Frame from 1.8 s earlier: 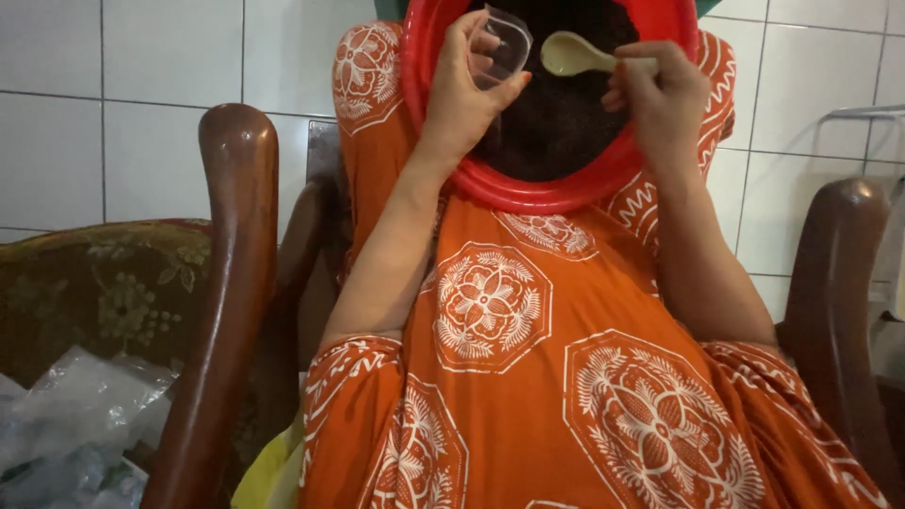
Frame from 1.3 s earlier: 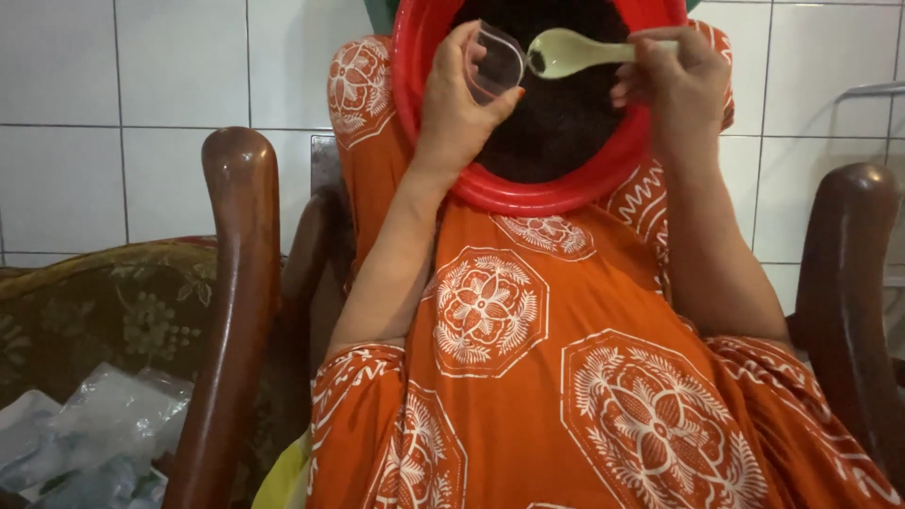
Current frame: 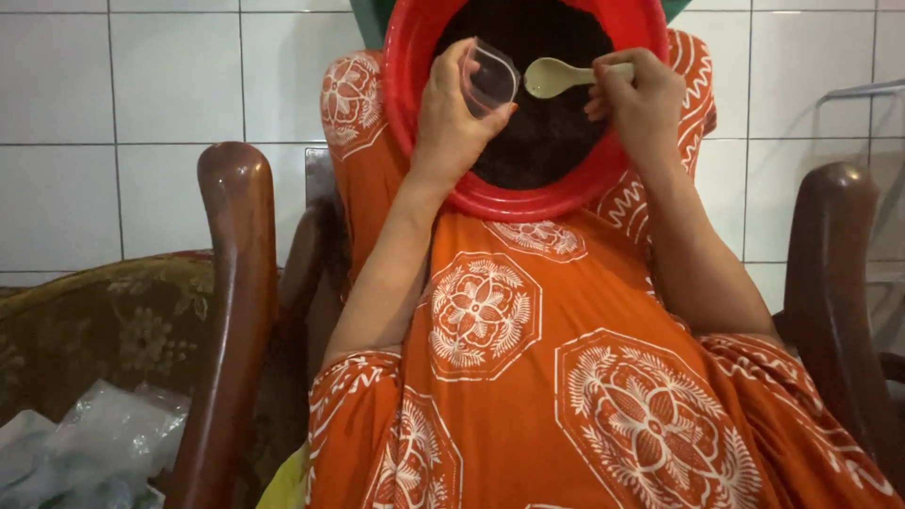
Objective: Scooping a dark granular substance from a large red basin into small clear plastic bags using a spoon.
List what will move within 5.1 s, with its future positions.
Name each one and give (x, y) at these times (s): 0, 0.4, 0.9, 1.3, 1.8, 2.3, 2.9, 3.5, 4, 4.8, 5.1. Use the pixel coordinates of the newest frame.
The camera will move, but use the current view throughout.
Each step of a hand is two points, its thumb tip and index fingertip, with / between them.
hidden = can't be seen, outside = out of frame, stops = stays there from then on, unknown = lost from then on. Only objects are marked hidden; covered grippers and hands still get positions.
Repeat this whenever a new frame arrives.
pale green plastic spoon: (574, 76) (570, 79) (574, 42) (555, 88) (591, 34) (576, 57) (581, 64) (579, 57) (576, 70) (560, 80) (556, 86)
right hand: (601, 66)/(595, 70) (606, 65)/(598, 66) (620, 54)/(612, 45) (584, 81)/(574, 78) (643, 33)/(629, 32) (605, 61)/(595, 47) (629, 50)/(617, 48) (616, 59)/(605, 52) (620, 61)/(606, 59) (588, 79)/(578, 69) (583, 83)/(573, 74)

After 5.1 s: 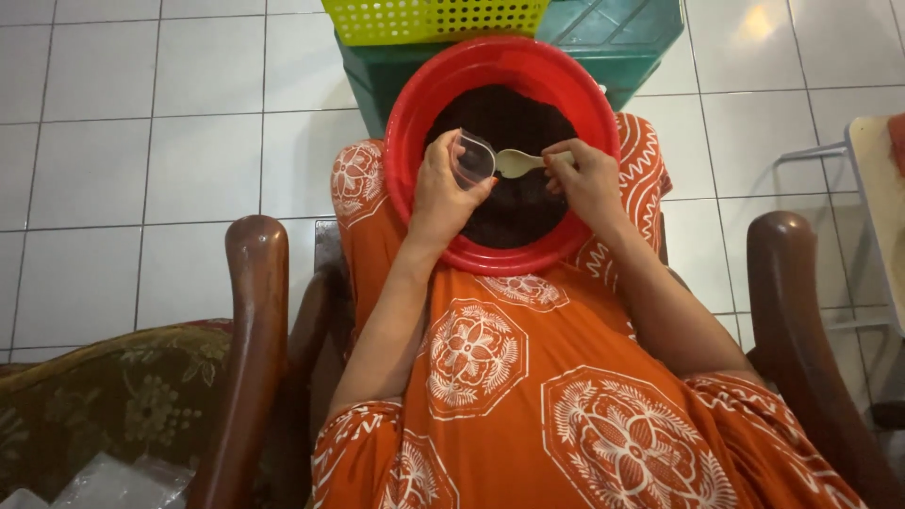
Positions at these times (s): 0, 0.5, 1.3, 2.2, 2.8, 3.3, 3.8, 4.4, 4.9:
pale green plastic spoon: (532, 161) (531, 165) (534, 162) (539, 163) (556, 116) (542, 152) (556, 138) (546, 145) (550, 144)
right hand: (553, 158)/(544, 151) (553, 159)/(545, 153) (564, 149)/(556, 144) (552, 161)/(547, 152) (595, 113)/(586, 113) (564, 151)/(555, 144) (591, 128)/(582, 123) (568, 150)/(560, 141) (587, 131)/(577, 129)

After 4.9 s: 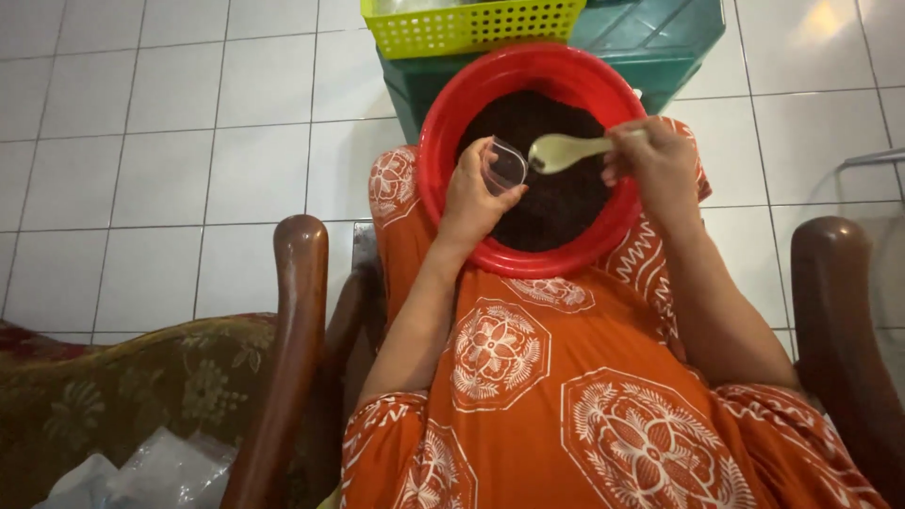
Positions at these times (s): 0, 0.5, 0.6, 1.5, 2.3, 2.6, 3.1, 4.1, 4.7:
pale green plastic spoon: (583, 147) (580, 121) (585, 131) (571, 132) (568, 167) (582, 126) (594, 149) (573, 131) (581, 164)
right hand: (621, 134)/(611, 132) (603, 133)/(595, 121) (608, 134)/(599, 124) (610, 132)/(602, 128) (599, 154)/(590, 151) (623, 119)/(613, 120) (612, 145)/(606, 147) (615, 140)/(601, 134) (609, 145)/(602, 152)

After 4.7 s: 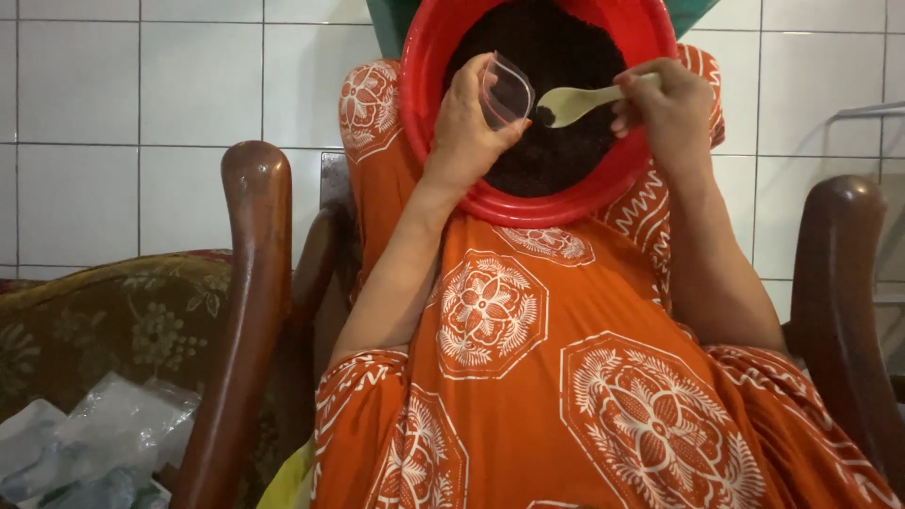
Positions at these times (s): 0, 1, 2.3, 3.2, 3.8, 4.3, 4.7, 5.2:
pale green plastic spoon: (593, 98) (568, 87) (578, 81) (563, 97) (598, 51) (573, 98) (565, 103) (566, 103)
right hand: (628, 75)/(619, 83) (600, 80)/(590, 78) (618, 71)/(610, 66) (595, 92)/(587, 88) (655, 51)/(641, 48) (602, 90)/(596, 84) (583, 96)/(578, 86) (585, 97)/(579, 86)

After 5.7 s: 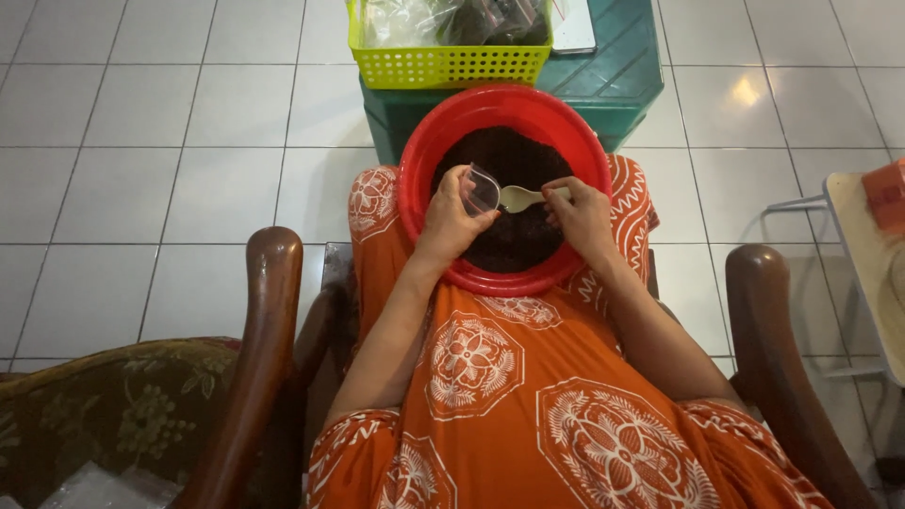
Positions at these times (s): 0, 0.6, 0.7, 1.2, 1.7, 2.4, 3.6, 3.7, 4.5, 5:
pale green plastic spoon: (532, 197) (532, 198) (532, 198) (537, 166) (542, 165) (539, 167) (543, 175) (536, 191) (525, 175) (532, 198)
right hand: (548, 195)/(544, 188) (548, 195)/(544, 189) (547, 197)/(543, 188) (550, 177)/(545, 166) (562, 169)/(557, 163) (556, 177)/(549, 166) (556, 183)/(552, 172) (548, 192)/(543, 183) (554, 185)/(545, 172) (555, 191)/(547, 191)

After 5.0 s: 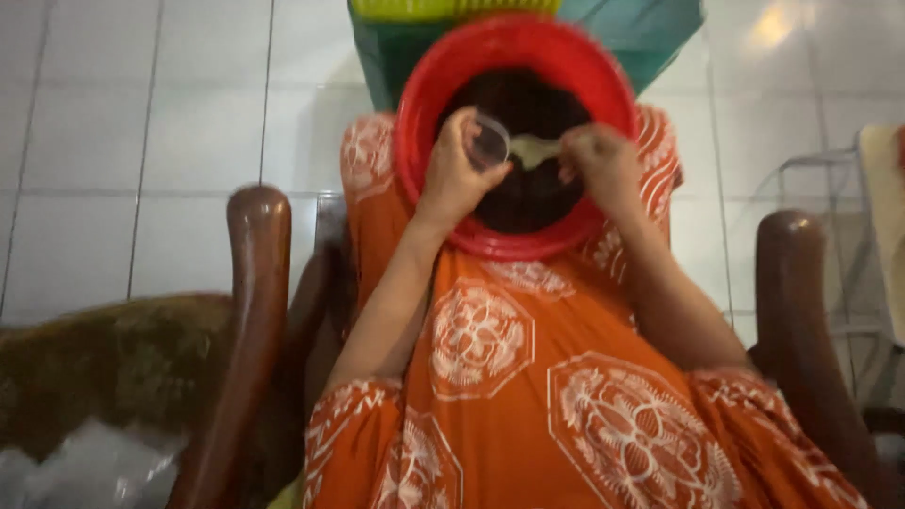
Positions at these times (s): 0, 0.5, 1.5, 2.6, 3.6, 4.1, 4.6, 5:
pale green plastic spoon: (546, 148) (565, 107) (579, 82) (562, 106) (561, 87) (572, 91) (549, 134) (551, 131)
right hand: (572, 141)/(563, 140) (605, 110)/(596, 105) (620, 84)/(610, 86) (598, 108)/(590, 104) (597, 83)/(590, 82) (606, 97)/(597, 91) (563, 129)/(557, 121) (565, 128)/(558, 120)

